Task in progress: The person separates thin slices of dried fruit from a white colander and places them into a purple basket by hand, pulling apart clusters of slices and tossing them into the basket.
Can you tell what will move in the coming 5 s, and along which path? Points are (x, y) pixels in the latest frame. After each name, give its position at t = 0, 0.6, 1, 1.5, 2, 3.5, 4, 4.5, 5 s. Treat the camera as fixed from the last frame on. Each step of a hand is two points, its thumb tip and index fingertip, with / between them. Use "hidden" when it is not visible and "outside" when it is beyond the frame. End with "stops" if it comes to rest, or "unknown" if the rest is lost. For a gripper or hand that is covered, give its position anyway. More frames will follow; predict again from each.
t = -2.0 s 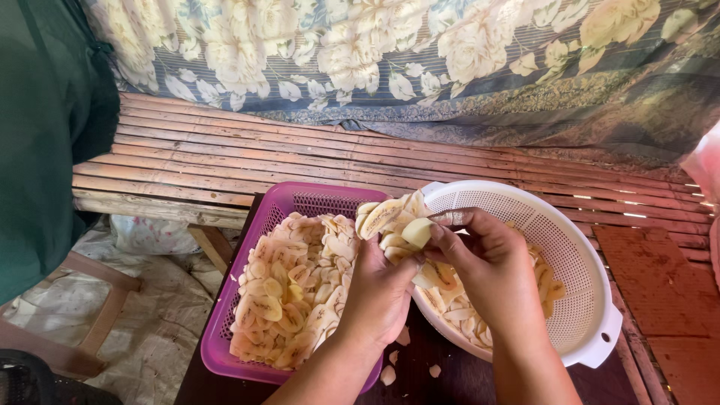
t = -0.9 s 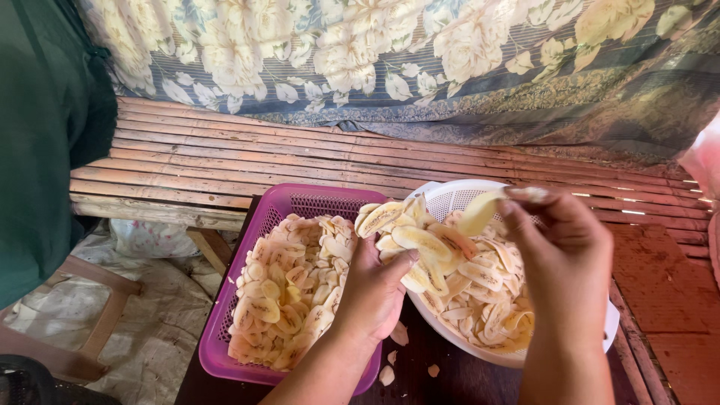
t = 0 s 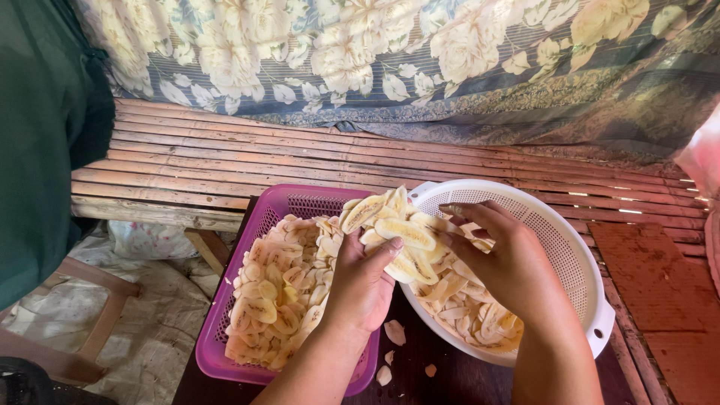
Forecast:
bunch of banana slices: (396, 232) (403, 237) (404, 240) (399, 235) (400, 233) (408, 236) (415, 240) (408, 239) (418, 243)
left hand: (396, 245)/(382, 211) (401, 248)/(389, 206) (406, 253)/(393, 205) (399, 246)/(385, 203) (396, 245)/(383, 201) (407, 245)/(393, 200) (415, 253)/(403, 204) (411, 247)/(400, 204) (423, 254)/(408, 205)
right hand: (444, 237)/(449, 211) (455, 237)/(460, 232) (442, 245)/(441, 230) (523, 199)/(523, 188) (544, 189)/(550, 186) (510, 199)/(518, 194) (470, 227)/(463, 215) (489, 202)/(505, 194) (486, 212)/(514, 208)

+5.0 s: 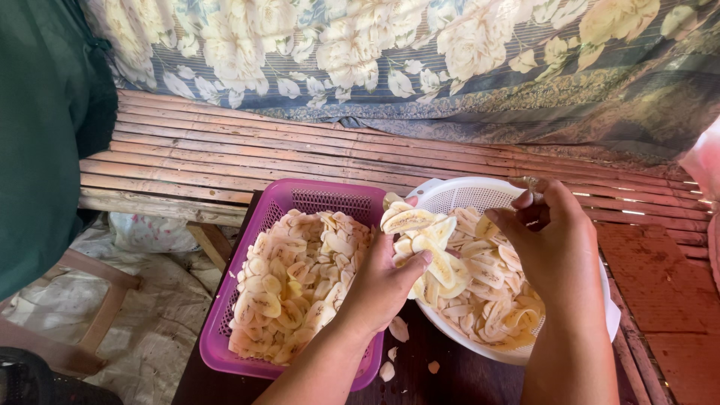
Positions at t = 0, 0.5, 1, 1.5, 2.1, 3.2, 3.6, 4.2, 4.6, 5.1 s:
bunch of banana slices: (424, 242) (425, 248) (433, 253) (439, 258) (446, 262) (429, 252) (424, 252) (385, 219) (382, 213) (393, 219)
left hand: (429, 253)/(414, 204) (435, 262)/(428, 224) (439, 264)/(432, 238) (444, 277)/(447, 244) (445, 282)/(447, 229) (432, 263)/(425, 210) (427, 260)/(420, 207) (384, 231)/(371, 181) (371, 224)/(351, 179) (391, 227)/(381, 193)
right hand: (493, 212)/(521, 208) (444, 250)/(436, 221) (459, 232)/(455, 216) (451, 240)/(448, 210) (499, 198)/(511, 190) (518, 196)/(521, 183) (439, 246)/(436, 221) (431, 255)/(446, 237) (452, 245)/(451, 231) (480, 220)/(473, 204)

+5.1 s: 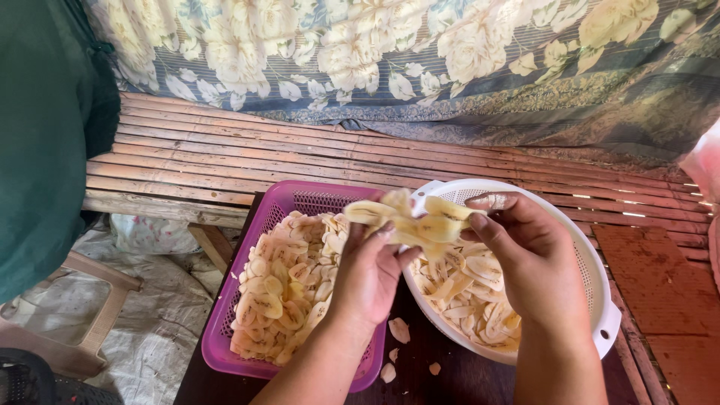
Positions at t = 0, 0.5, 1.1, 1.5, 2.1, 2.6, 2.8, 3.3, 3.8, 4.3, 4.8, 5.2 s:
bunch of banana slices: (394, 219) (380, 216) (382, 217) (400, 222) (401, 220) (435, 251) (443, 277) (433, 247) (410, 216) (415, 224) (411, 229) (419, 239)
left hand: (391, 227)/(381, 193) (405, 235)/(377, 194) (406, 236)/(376, 193) (392, 236)/(383, 189) (390, 240)/(387, 190) (426, 255)/(430, 221) (437, 271)/(451, 248) (419, 256)/(426, 207) (417, 243)/(411, 198) (411, 237)/(407, 196) (403, 232)/(399, 200) (411, 238)/(405, 208)
right hand: (481, 220)/(474, 204) (494, 209)/(490, 202) (445, 242)/(444, 222) (490, 208)/(488, 195) (449, 242)/(440, 223) (460, 220)/(463, 189) (435, 246)/(434, 216) (521, 194)/(520, 191) (412, 246)/(425, 232) (448, 228)/(440, 222) (460, 229)/(448, 215) (496, 202)/(492, 183)

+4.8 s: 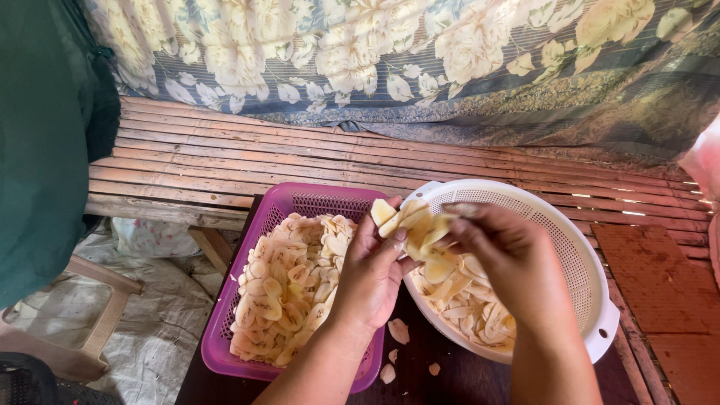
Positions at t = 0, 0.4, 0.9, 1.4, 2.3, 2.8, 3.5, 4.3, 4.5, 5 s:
bunch of banana slices: (409, 228) (417, 238) (414, 236) (406, 227) (410, 229) (394, 221) (390, 217) (410, 226) stops
left hand: (402, 231)/(398, 199) (410, 237)/(403, 208) (403, 232)/(404, 207) (402, 237)/(391, 197) (407, 240)/(393, 198) (388, 228)/(371, 188) (385, 233)/(365, 188) (406, 251)/(389, 193) (407, 252)/(391, 195) (403, 241)/(383, 193)
right hand: (458, 228)/(446, 214) (494, 201)/(490, 182) (480, 219)/(475, 215) (430, 258)/(422, 229) (429, 265)/(428, 232) (480, 226)/(479, 210) (441, 250)/(442, 216) (429, 255)/(429, 229) (435, 258)/(433, 234) (475, 219)/(472, 203)

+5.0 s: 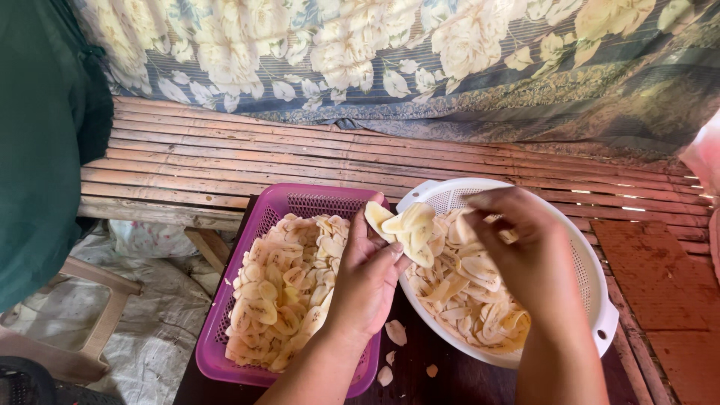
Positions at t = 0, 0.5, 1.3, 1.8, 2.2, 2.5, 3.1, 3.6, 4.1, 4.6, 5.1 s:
bunch of banana slices: (405, 230) (405, 232) (392, 227) (384, 233) (391, 231) (388, 236) (386, 237) (385, 230) (405, 225) (408, 226) (407, 237)
left hand: (398, 243)/(378, 195) (405, 246)/(388, 203) (388, 232)/(375, 205) (407, 242)/(391, 208) (397, 235)/(385, 207) (415, 245)/(404, 213) (408, 240)/(398, 216) (401, 232)/(408, 228) (420, 262)/(428, 236) (427, 259)/(421, 227) (413, 250)/(418, 225)
right hand: (471, 220)/(467, 204) (438, 243)/(442, 216) (485, 211)/(487, 187) (437, 243)/(431, 216) (499, 199)/(488, 180) (432, 248)/(427, 232) (467, 226)/(460, 218) (427, 244)/(421, 233) (416, 252)/(424, 228) (414, 253)/(423, 234) (449, 235)/(445, 224)

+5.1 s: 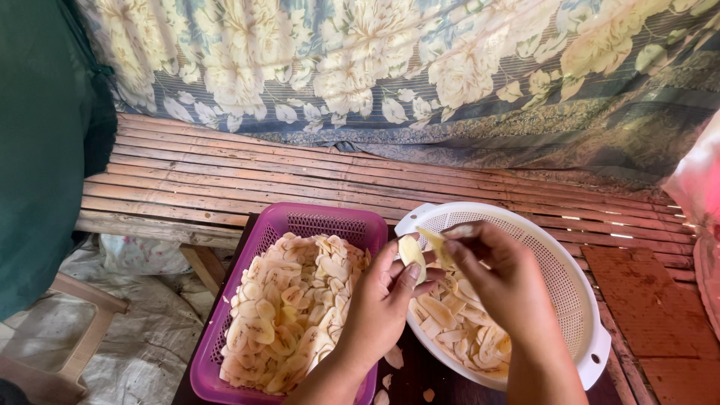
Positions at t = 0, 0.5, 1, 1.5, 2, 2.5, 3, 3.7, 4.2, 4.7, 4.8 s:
bunch of banana slices: (411, 253) (425, 261) hidden hidden hidden hidden hidden hidden hidden hidden hidden
bunch of banana slices: hidden hidden hidden (344, 237) (334, 234) (392, 242) (398, 260) (400, 263) stops
left hand: (416, 266)/(421, 242) (425, 272)/(427, 268) (344, 220)/(335, 206) (353, 251)/(336, 245) (342, 220)/(333, 213) (384, 243)/(392, 218) (398, 257)/(403, 232) (405, 259)/(407, 230) (402, 255)/(404, 231) (400, 250)/(405, 234) (399, 249)/(407, 235)
right hand: (451, 252)/(447, 242) (454, 252)/(448, 232) (494, 221)/(484, 217) (483, 221)/(477, 220) (480, 225)/(477, 229) (445, 255)/(436, 243) (418, 266)/(415, 238) (427, 262)/(422, 237) (452, 238)/(448, 221) (421, 263)/(414, 242) (428, 260)/(420, 237)

